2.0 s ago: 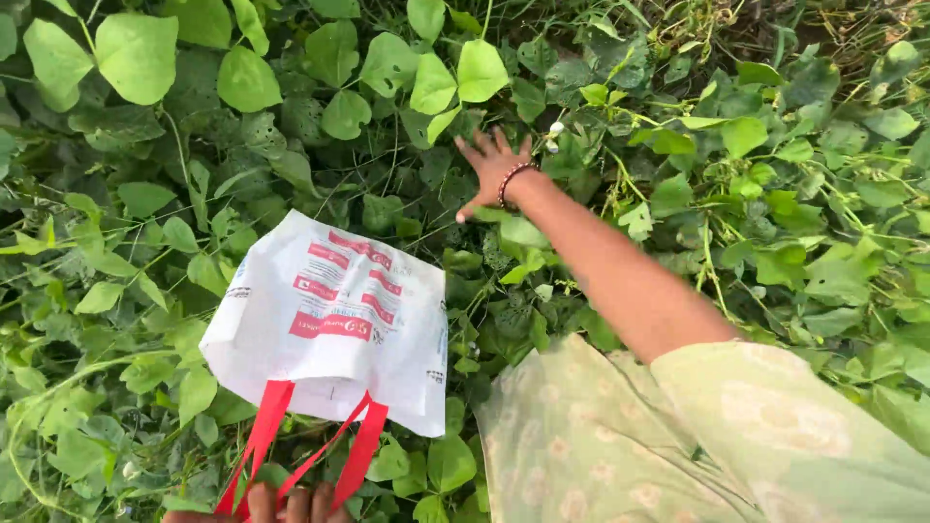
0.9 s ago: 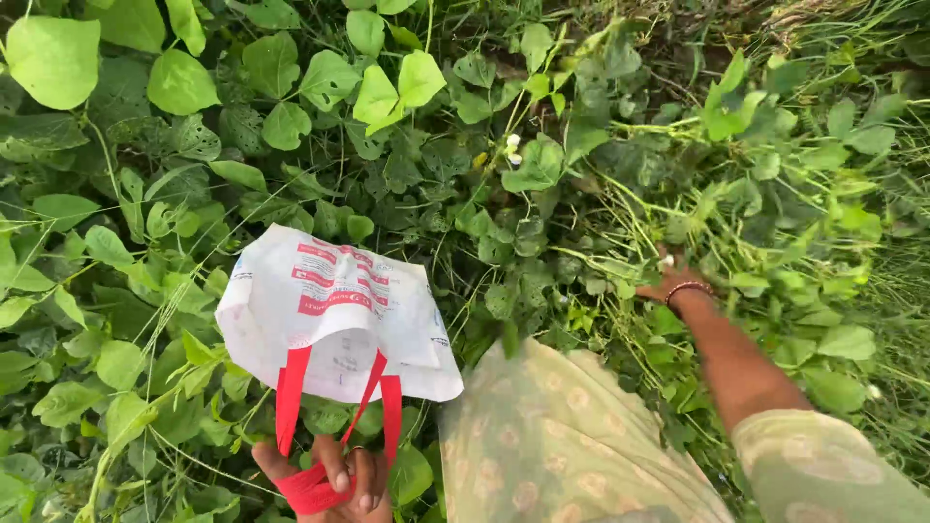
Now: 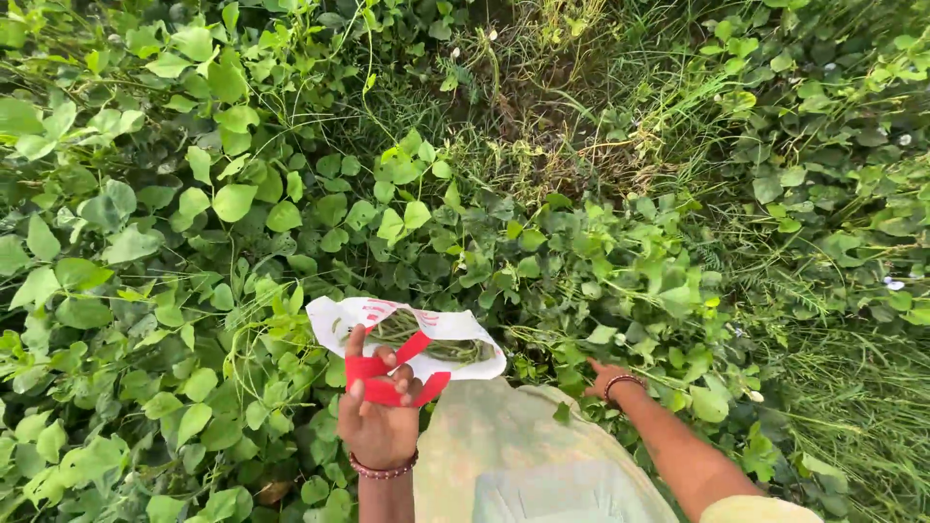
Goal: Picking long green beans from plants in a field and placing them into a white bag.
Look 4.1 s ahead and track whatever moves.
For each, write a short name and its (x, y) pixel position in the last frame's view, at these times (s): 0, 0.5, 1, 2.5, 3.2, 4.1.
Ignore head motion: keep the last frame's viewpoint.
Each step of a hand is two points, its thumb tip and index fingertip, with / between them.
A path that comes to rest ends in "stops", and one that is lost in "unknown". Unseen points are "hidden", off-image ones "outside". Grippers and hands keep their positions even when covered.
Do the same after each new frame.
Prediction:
white bag with red handles: (407, 340) (367, 325) (314, 257) (217, 131) outside outside
left hand: (353, 385)/(358, 329) (311, 347)/(324, 297) (246, 244)/(279, 227) (150, 127)/(196, 106) outside outside
right hand: (583, 393)/(590, 363) (625, 385)/(620, 374) (627, 358)/(611, 348) (532, 225)/(530, 220) (503, 73)/(495, 59) (465, 29)/(468, 30)

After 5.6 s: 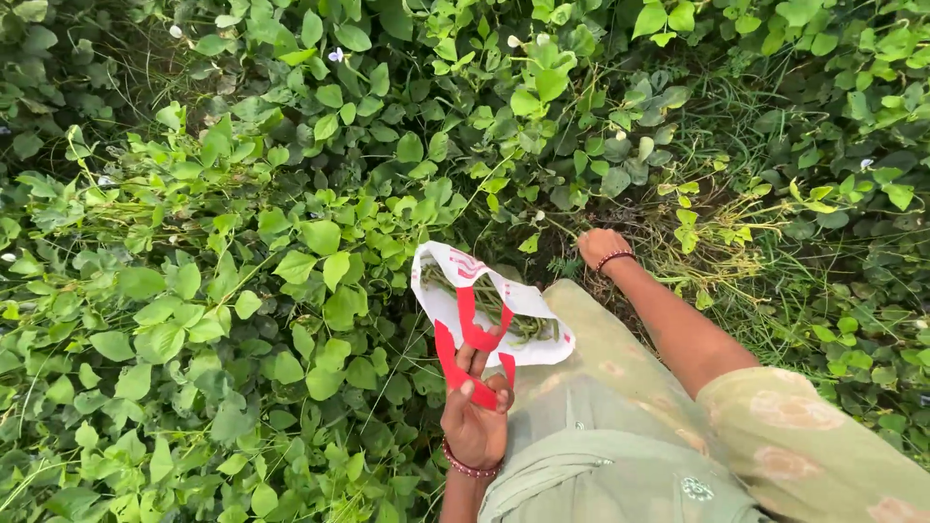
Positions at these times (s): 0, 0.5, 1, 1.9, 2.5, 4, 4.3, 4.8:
white bag with red handles: (487, 307) (475, 309) (484, 318) (520, 383) (577, 368) (509, 314) (524, 342) (534, 391)
pair of long green beans: hidden hidden hidden (700, 289) (925, 420) (682, 398) (719, 344) (627, 358)
left hand: (467, 380)/(472, 331) (458, 379)/(468, 332) (466, 386)/(475, 338) (463, 461)/(467, 343) (516, 420)/(530, 297) (600, 359)/(588, 324) (611, 389)/(583, 311) outside/(621, 351)
right hand: (581, 238)/(590, 243) (588, 271)/(594, 279) (586, 268)/(596, 272) (715, 237)/(697, 227) outside (616, 429)/(598, 383) (622, 386)/(613, 378) (589, 363)/(576, 343)

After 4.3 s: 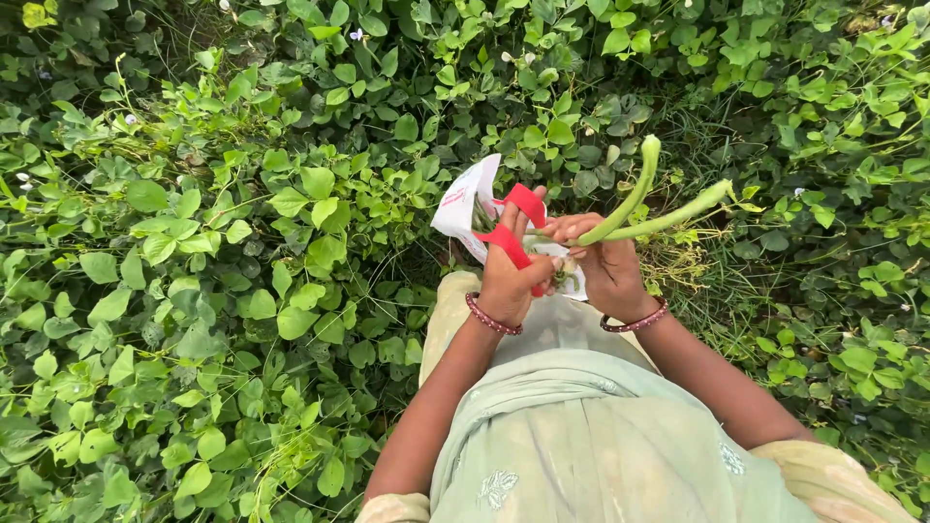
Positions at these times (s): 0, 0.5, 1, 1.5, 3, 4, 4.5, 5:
white bag with red handles: (487, 218) (487, 212) (479, 180) (460, 219) (334, 242) (349, 94) (347, 48) (376, 41)
pair of long green beans: (639, 215) (573, 257) (520, 213) (483, 183) hidden hidden hidden hidden
left hand: (554, 259)/(538, 199) (562, 303)/(560, 202) (473, 243)/(495, 156) (519, 250)/(547, 163) (256, 295)/(281, 219) (276, 96)/(331, 64) (264, 48)/(326, 19) (301, 43)/(353, 21)
right hand: (563, 257)/(556, 250) (542, 262)/(532, 241) (513, 231)/(505, 218) (535, 252)/(529, 244) (497, 339)/(474, 304) (476, 199)/(475, 199) (482, 200)/(490, 190) (503, 199)/(509, 186)

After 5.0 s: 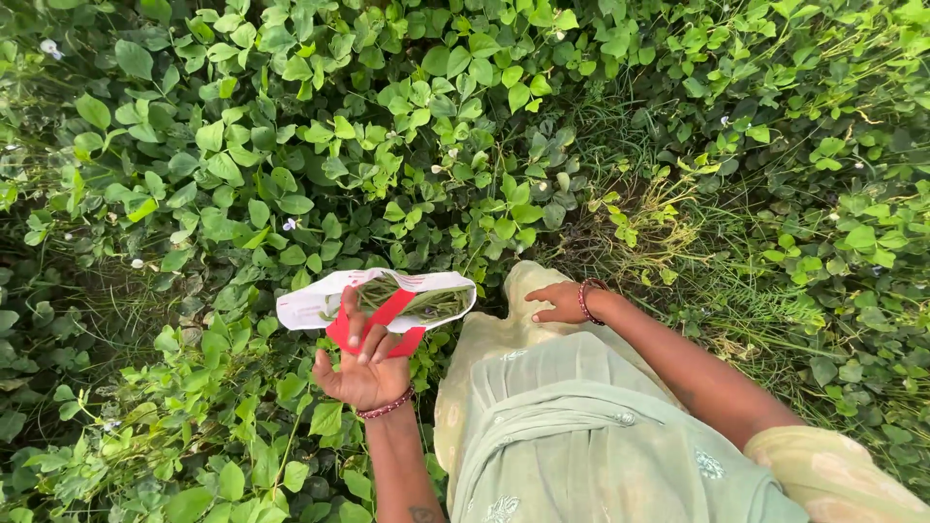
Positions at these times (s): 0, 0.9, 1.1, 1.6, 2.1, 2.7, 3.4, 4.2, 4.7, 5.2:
white bag with red handles: (378, 302) (408, 232) (415, 223) (394, 205) (372, 201) (392, 237) (397, 295) (369, 266) (369, 246) (378, 257)
clump of long-stemmed bean vines: (491, 218) (466, 175) (498, 197) (512, 210) (496, 183) (455, 193) (472, 200) (566, 176) (537, 164) (525, 211)
left hand: (317, 356)/(346, 298) (414, 268)/(426, 283) (422, 258)/(433, 270) (393, 236)/(389, 228) (399, 224)/(387, 218) (411, 254)/(400, 247) (386, 346)/(381, 327) (345, 316)/(344, 289) (346, 303)/(348, 278) (356, 295)/(359, 271)
right hand: (533, 321)/(524, 297) (494, 170)/(466, 143) (552, 174)/(551, 166) (591, 200)/(582, 190) (562, 195)/(559, 185) (476, 168)/(468, 147) (436, 245)/(410, 225) (656, 177)/(648, 169) (593, 166)/(584, 158) (530, 279)/(535, 263)

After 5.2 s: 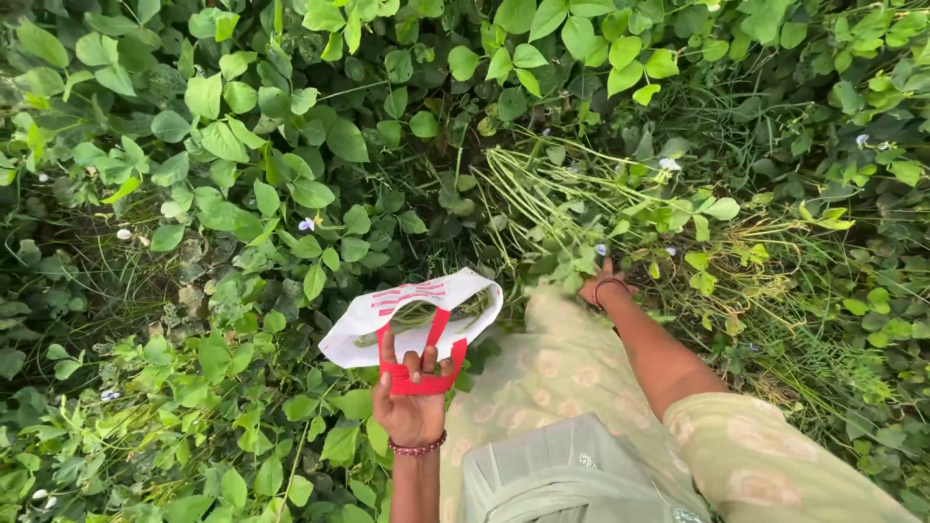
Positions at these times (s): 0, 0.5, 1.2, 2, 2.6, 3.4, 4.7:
white bag with red handles: (414, 320) (426, 296) (385, 311) (318, 352) (382, 306) (397, 68) outside
clump of long-stemmed bean vines: (581, 211) (581, 210) (601, 139) (628, 207) (635, 209) (674, 171) (674, 171)
left hand: (384, 375)/(388, 331) (392, 354)/(398, 312) (342, 356)/(347, 304) (234, 424)/(237, 346) (255, 351)/(268, 263) (353, 59)/(371, 26) outside
right hand: (574, 299)/(581, 277) (579, 280)/(592, 261) (663, 136)/(628, 111) (669, 291)/(662, 270) (659, 310)/(651, 281) (575, 194)/(559, 166) (514, 177)/(520, 167)

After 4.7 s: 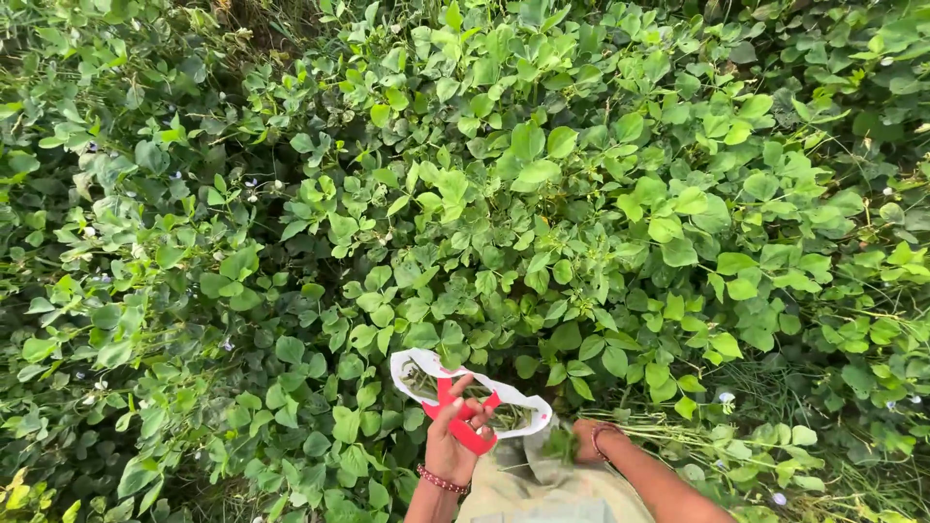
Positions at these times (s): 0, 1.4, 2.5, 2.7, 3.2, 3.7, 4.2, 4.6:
white bag with red handles: (471, 395) (494, 355) (506, 215) (494, 222) (484, 230) (482, 234) (481, 239) (505, 244)
left hand: (458, 402)/(467, 379) (502, 405)/(513, 395) (511, 167)/(490, 151) (477, 171)/(459, 164) (466, 179)/(445, 172) (476, 200)/(478, 180) (473, 223)/(480, 195) (509, 256)/(498, 227)
right hand: (579, 459)/(581, 442) (593, 333)/(605, 313) (649, 404)/(645, 398) (635, 370)/(627, 367) (693, 236)/(706, 217) (613, 288)/(610, 270) (504, 352)/(515, 335) (496, 315)/(521, 293)

